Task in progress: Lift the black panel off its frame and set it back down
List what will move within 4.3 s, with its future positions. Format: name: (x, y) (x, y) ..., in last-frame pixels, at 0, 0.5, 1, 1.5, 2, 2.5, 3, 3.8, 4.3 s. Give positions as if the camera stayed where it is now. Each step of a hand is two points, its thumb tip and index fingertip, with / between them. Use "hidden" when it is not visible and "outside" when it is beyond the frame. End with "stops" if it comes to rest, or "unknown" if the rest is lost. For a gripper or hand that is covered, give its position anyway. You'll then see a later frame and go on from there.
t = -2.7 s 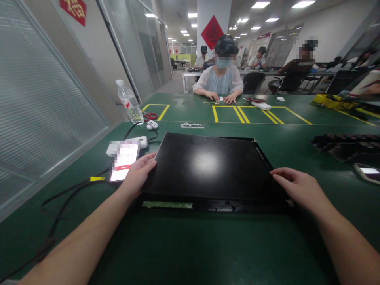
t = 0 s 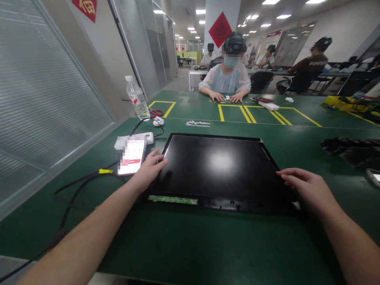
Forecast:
left hand: (168, 159)/(169, 158) (174, 173)/(174, 158) (174, 190)/(183, 176) (174, 190)/(183, 176) (258, 191)/(256, 185) (301, 196)/(288, 194) (278, 188)/(276, 188) (173, 164)/(172, 167) (163, 158)/(166, 158)
right hand: (282, 175)/(278, 175) (281, 176)/(277, 175) (281, 176)/(277, 176) (280, 176)/(276, 176) (273, 175)/(270, 175) (275, 181)/(270, 180) (271, 179)/(267, 177) (280, 175)/(276, 175) (287, 174)/(284, 174)

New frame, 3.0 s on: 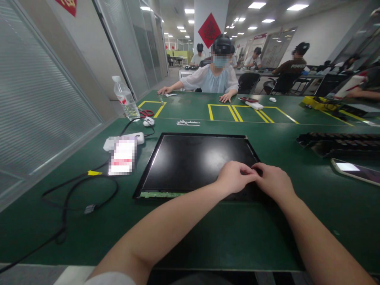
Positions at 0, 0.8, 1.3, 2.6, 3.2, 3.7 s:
left hand: (257, 179)/(256, 179) (163, 162)/(163, 166) (154, 157)/(156, 157) (158, 161)/(161, 152) (156, 160)/(157, 151) (164, 163)/(159, 150)
right hand: (254, 171)/(251, 170) (261, 167)/(258, 168) (266, 166)/(264, 166) (265, 167)/(264, 165) (269, 165)/(266, 166) (269, 165)/(266, 167)

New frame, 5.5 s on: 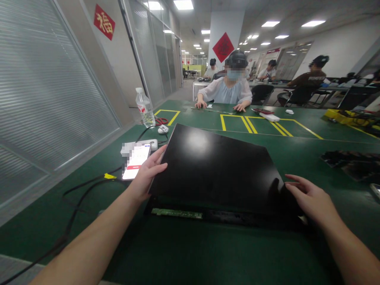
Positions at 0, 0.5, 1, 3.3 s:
black flat panel: (218, 168) (222, 167) (235, 169) (320, 168)
left hand: (170, 163)/(170, 144) (169, 164)/(168, 143) (168, 163)/(172, 144) (183, 187)/(188, 176)
right hand: (286, 183)/(284, 178) (284, 181)/(283, 179) (315, 188)/(314, 183) (324, 187)/(342, 188)

